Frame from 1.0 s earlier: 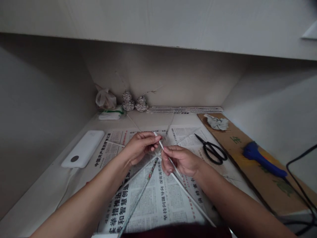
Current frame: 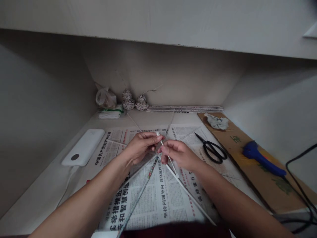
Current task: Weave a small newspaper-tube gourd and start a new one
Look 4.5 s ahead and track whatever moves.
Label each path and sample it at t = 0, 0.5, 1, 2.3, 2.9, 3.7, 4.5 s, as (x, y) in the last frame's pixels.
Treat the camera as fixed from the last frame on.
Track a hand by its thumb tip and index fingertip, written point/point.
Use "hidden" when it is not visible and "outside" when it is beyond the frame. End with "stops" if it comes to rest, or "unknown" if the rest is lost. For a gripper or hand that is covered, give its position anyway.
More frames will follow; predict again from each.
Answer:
thin white rolled newspaper tube: (167, 153) (165, 152) (165, 142) (162, 145) (160, 154) (158, 156) (171, 151)
left hand: (163, 137)/(163, 140) (160, 134)/(161, 135) (166, 141)/(165, 141) (161, 145)/(160, 150) (155, 155)/(153, 158) (152, 159)/(154, 157) (164, 141)/(164, 139)
right hand: (162, 147)/(162, 153) (164, 144)/(158, 156) (163, 144)/(165, 141) (167, 145)/(160, 143) (164, 158)/(161, 160) (164, 158)/(162, 158) (165, 145)/(165, 137)

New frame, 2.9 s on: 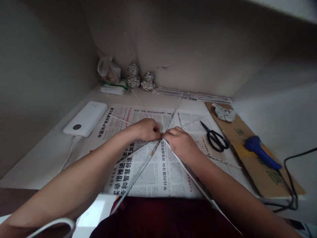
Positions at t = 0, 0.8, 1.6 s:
thin white rolled newspaper tube: (164, 136) (162, 137) (179, 133)
left hand: (159, 136)/(156, 139) (156, 140)/(158, 138) (174, 122)/(173, 120)
right hand: (168, 140)/(164, 141) (168, 140)/(165, 140) (175, 126)/(174, 119)

